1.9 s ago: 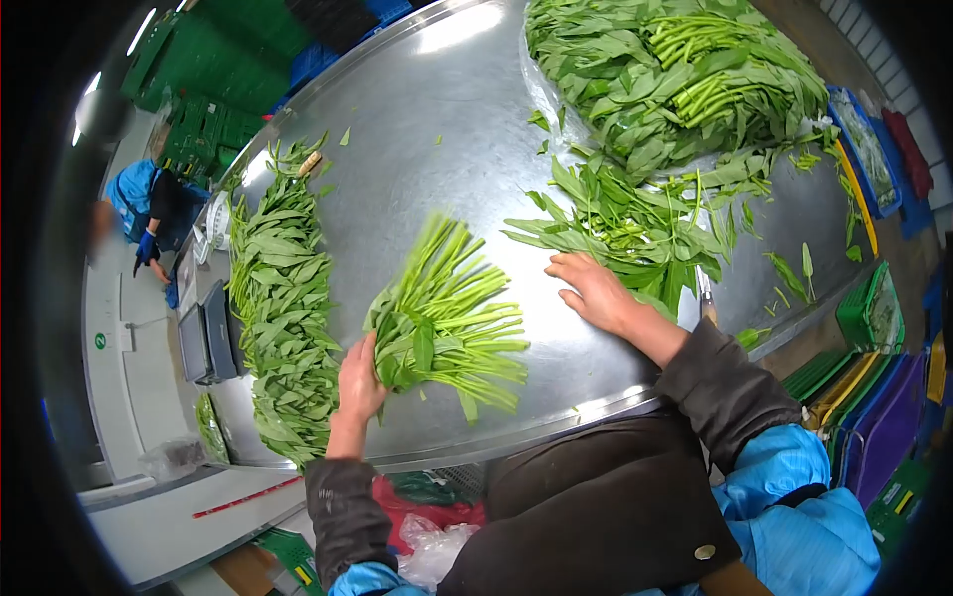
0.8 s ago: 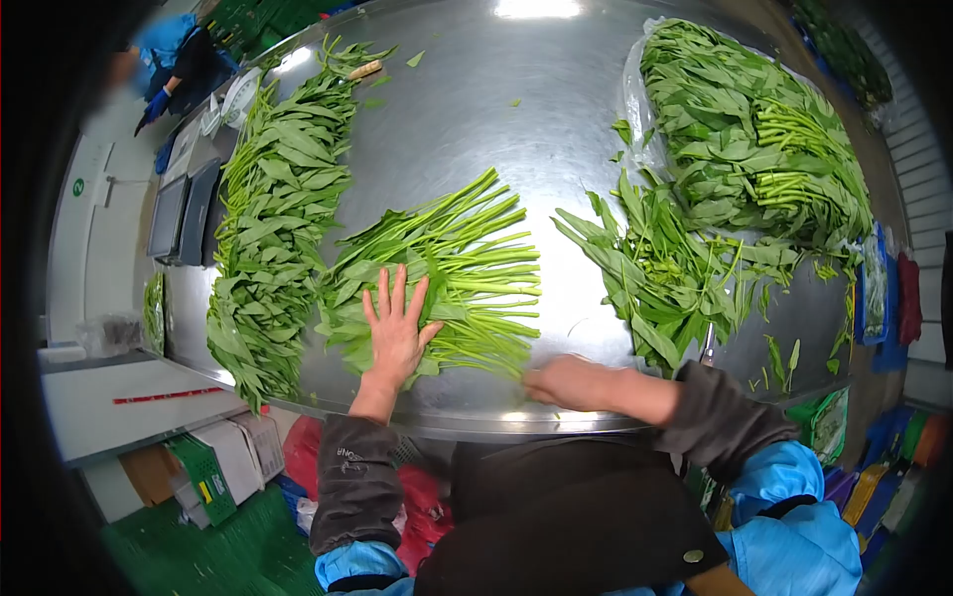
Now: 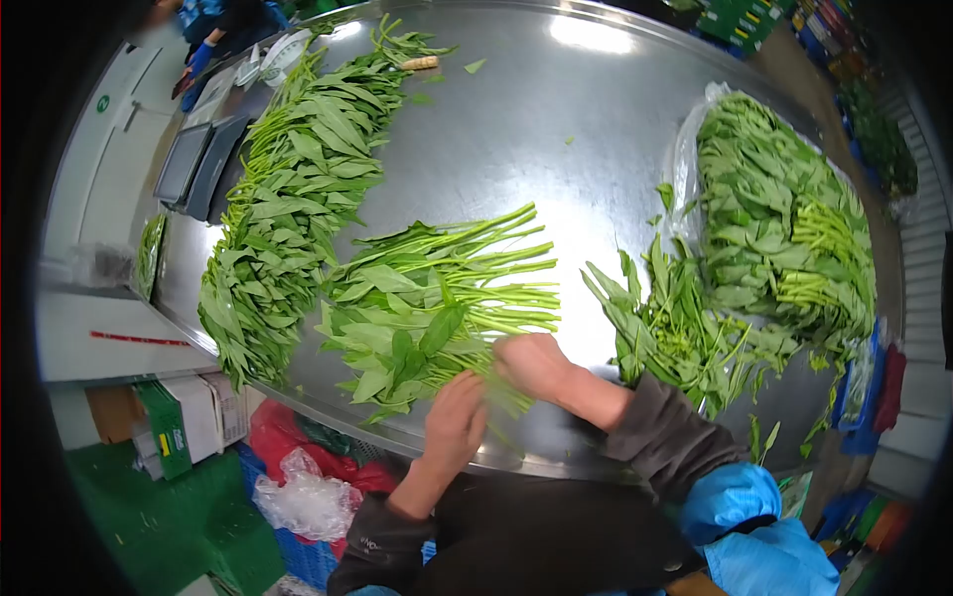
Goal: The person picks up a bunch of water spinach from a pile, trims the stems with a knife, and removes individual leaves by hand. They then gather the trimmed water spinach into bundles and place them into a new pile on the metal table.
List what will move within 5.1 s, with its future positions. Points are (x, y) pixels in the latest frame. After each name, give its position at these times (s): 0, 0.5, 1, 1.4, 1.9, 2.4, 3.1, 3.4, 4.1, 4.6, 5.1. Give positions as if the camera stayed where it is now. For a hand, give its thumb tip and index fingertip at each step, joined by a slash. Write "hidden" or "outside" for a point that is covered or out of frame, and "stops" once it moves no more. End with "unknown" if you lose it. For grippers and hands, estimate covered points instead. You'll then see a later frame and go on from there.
left hand: (484, 408)/(483, 386) (511, 381)/(507, 341) (494, 433)/(484, 396) (478, 397)/(478, 385) (484, 381)/(484, 371) (480, 375)/(491, 369) (483, 387)/(480, 380) (486, 389)/(483, 382) (489, 393)/(485, 384) (483, 387)/(482, 388) (469, 404)/(482, 398)
right hand: (499, 365)/(507, 358) (536, 380)/(532, 370) (541, 280)/(544, 271) (517, 293)/(518, 282) (522, 286)/(525, 277) (570, 318)/(577, 269) (493, 365)/(494, 352) (494, 361)/(496, 353) (511, 374)/(511, 362) (498, 398)/(492, 395) (458, 388)/(462, 404)

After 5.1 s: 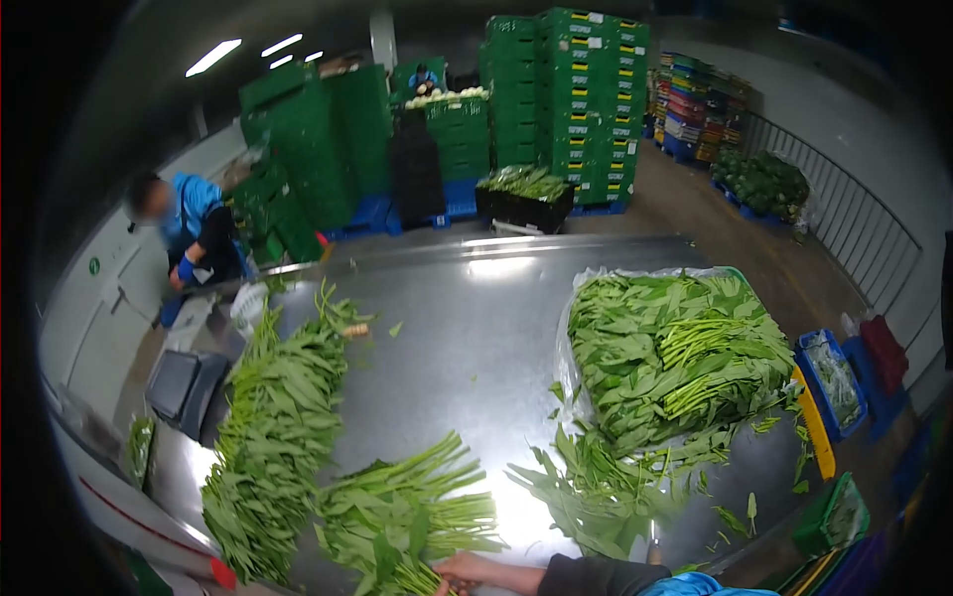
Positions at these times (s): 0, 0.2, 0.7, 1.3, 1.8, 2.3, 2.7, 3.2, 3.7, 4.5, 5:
left hand: (443, 578)/(453, 574) (437, 579)/(450, 576) (437, 579)/(454, 581) (448, 582)/(452, 583) (436, 570)/(441, 579) (453, 572)/(452, 583) (438, 564)/(444, 566) (453, 543)/(450, 538) (460, 541)/(459, 530) (462, 566)/(461, 560) (445, 559)/(439, 550)
right hand: (432, 569)/(440, 582) (440, 575)/(446, 584) (433, 577)/(437, 579) (461, 574)/(461, 577) (492, 575)/(497, 583) (462, 561)/(459, 557) (478, 570)/(475, 566) (541, 563)/(551, 551) (491, 539)/(502, 535) (428, 468)/(434, 456) (450, 547)/(466, 539)

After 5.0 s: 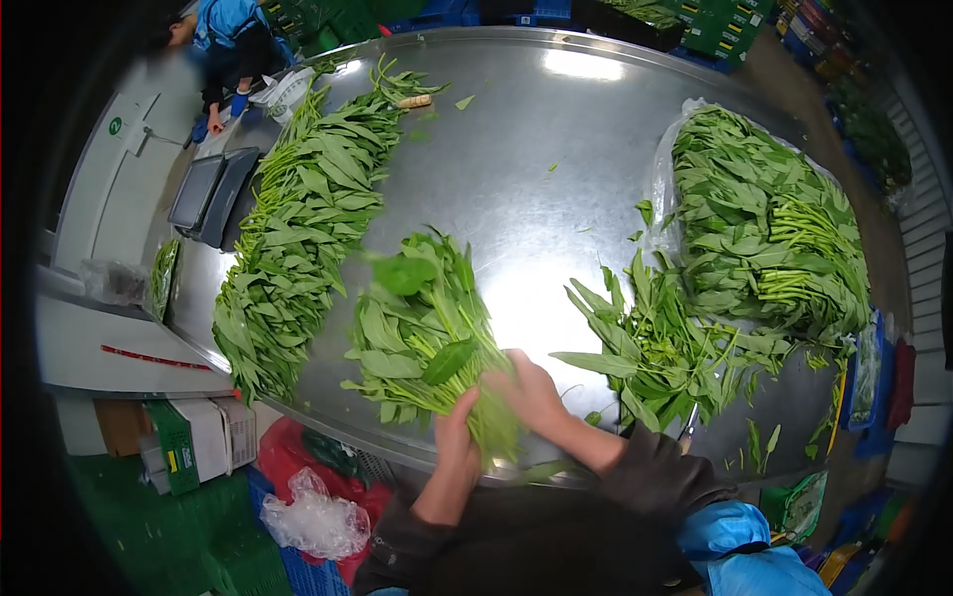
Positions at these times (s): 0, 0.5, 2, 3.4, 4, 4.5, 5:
bunch of water spinach: (435, 340) (481, 375) (628, 304) (485, 327) (427, 281) (483, 268) (476, 260)
left hand: (473, 391)/(467, 375) (487, 457)/(488, 437) (387, 413)/(381, 385) (502, 406)/(523, 396) (437, 382)/(461, 341) (390, 297)/(399, 263) (386, 283)/(394, 248)
right hand: (483, 377)/(503, 367) (505, 459)/(507, 447) (635, 368)/(631, 338) (528, 416)/(530, 385) (555, 497)/(547, 483) (576, 439)/(575, 414) (531, 419)/(531, 423)

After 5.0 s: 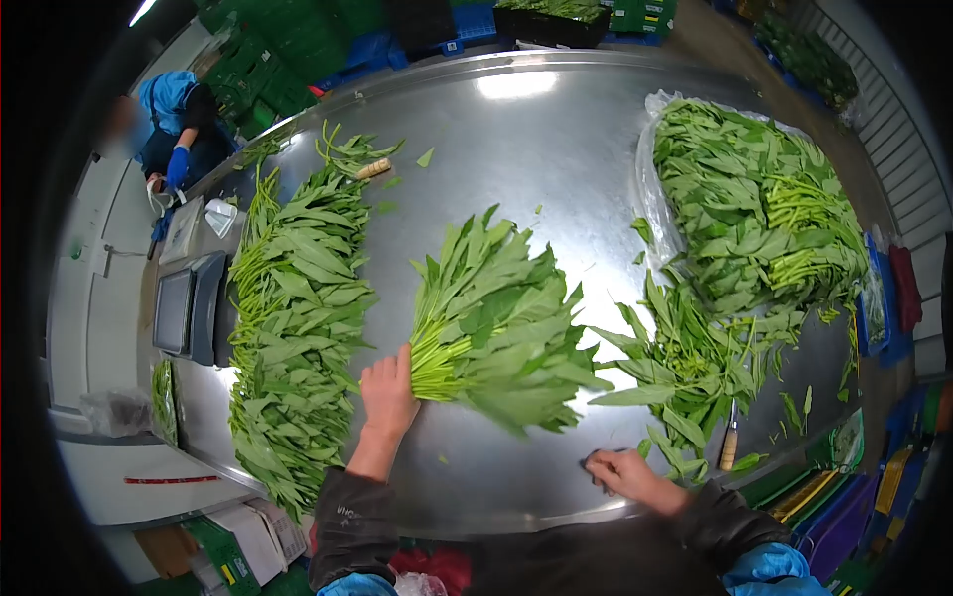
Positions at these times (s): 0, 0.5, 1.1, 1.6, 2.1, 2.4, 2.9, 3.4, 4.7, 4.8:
bunch of water spinach: (491, 331) (509, 183) (493, 209) stops
curved knife with wooden handle: (731, 434) (731, 434) (731, 434) (731, 434) (731, 434) (731, 434) (731, 434) (731, 434) (789, 423) (791, 424)
heap of loose leaves and trimmings: (682, 365) (682, 365) (682, 365) (682, 365) (682, 365) (682, 365) (682, 365) (682, 365) (702, 382) (721, 403)
single broad spinach leaf: hidden hidden hidden hidden (426, 161) (399, 161) (358, 164) hidden hidden hidden
left hand: (406, 380)/(405, 345) (420, 206)/(417, 172) (423, 201)/(411, 179) (432, 194)/(429, 189) (421, 197)/(418, 195) (415, 197)/(413, 196) (381, 191)/(382, 191) (551, 408)/(552, 405) (651, 334)/(626, 312) (714, 348)/(693, 319)
right hand: (589, 468)/(589, 470) (588, 467)/(591, 466) (587, 465)/(591, 465) (517, 427)/(513, 419) (434, 218)/(442, 184) (434, 221)/(447, 189) (435, 218)/(446, 187) (554, 380)/(552, 369) (790, 431)/(786, 415) (791, 433)/(789, 413)

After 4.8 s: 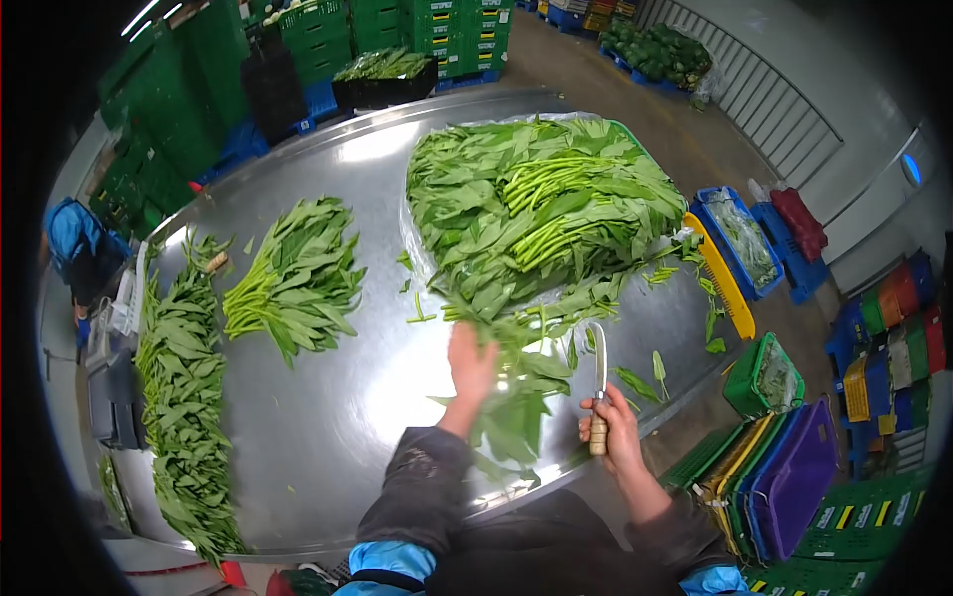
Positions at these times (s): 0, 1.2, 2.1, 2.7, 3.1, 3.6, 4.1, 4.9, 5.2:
curved knife with wooden handle: (600, 395) (549, 428) (600, 379) (615, 355) stops
heap of loose leaves and trimmings: (518, 395) (584, 389) (624, 344) (657, 281) stops
left hand: (494, 346)/(468, 325) (479, 482)/(466, 445) (474, 489)/(469, 483) (544, 401)/(538, 398) (574, 266)/(564, 218) (568, 287)/(563, 233) (565, 281)/(561, 233) (563, 259)/(565, 215) (564, 259)/(564, 215)
right hand: (597, 405)/(598, 384) (555, 443)/(543, 425) (596, 384)/(603, 370) (635, 371)/(634, 355) (580, 186)/(580, 140) (560, 195)/(538, 152) (560, 198)/(536, 157) (555, 187)/(533, 148) (559, 195)/(528, 153)

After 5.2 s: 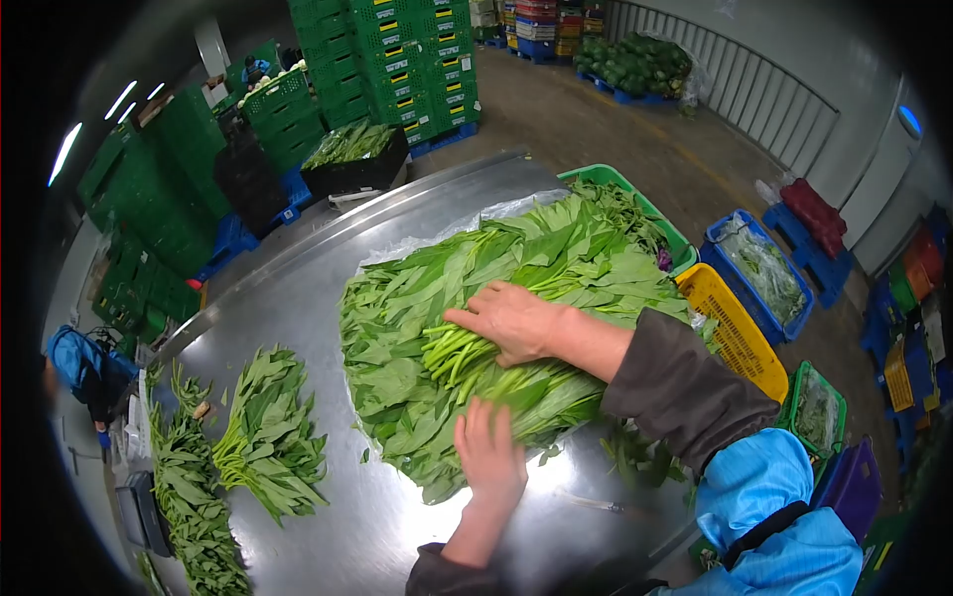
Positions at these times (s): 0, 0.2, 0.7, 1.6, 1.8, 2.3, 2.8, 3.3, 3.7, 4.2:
bunch of water spinach: (509, 325) (510, 327) (526, 282) (758, 241) (656, 509) (374, 576) (373, 569) (367, 568) (360, 575) (369, 593)
curved knife with wooden handle: (602, 505) (602, 505) (602, 505) (602, 505) (602, 505) (602, 505) (592, 516) (451, 552) (482, 567) (528, 558)
left hand: (516, 448)/(502, 408) (518, 448)/(504, 406) (438, 385)/(425, 345) (544, 423)/(510, 375) (586, 558)/(524, 472) (418, 589)/(373, 544) (421, 549)/(373, 519) (423, 557)/(382, 531) (419, 555)/(381, 533) (304, 549)/(301, 531)
right hand: (503, 360)/(451, 312) (500, 357)/(453, 317) (511, 295)/(486, 246) (737, 215)/(791, 92) (631, 579)/(753, 548) (550, 553)/(551, 528) (606, 540)/(605, 527) (446, 573)/(450, 559) (489, 586)/(498, 577) (534, 586)/(540, 577)

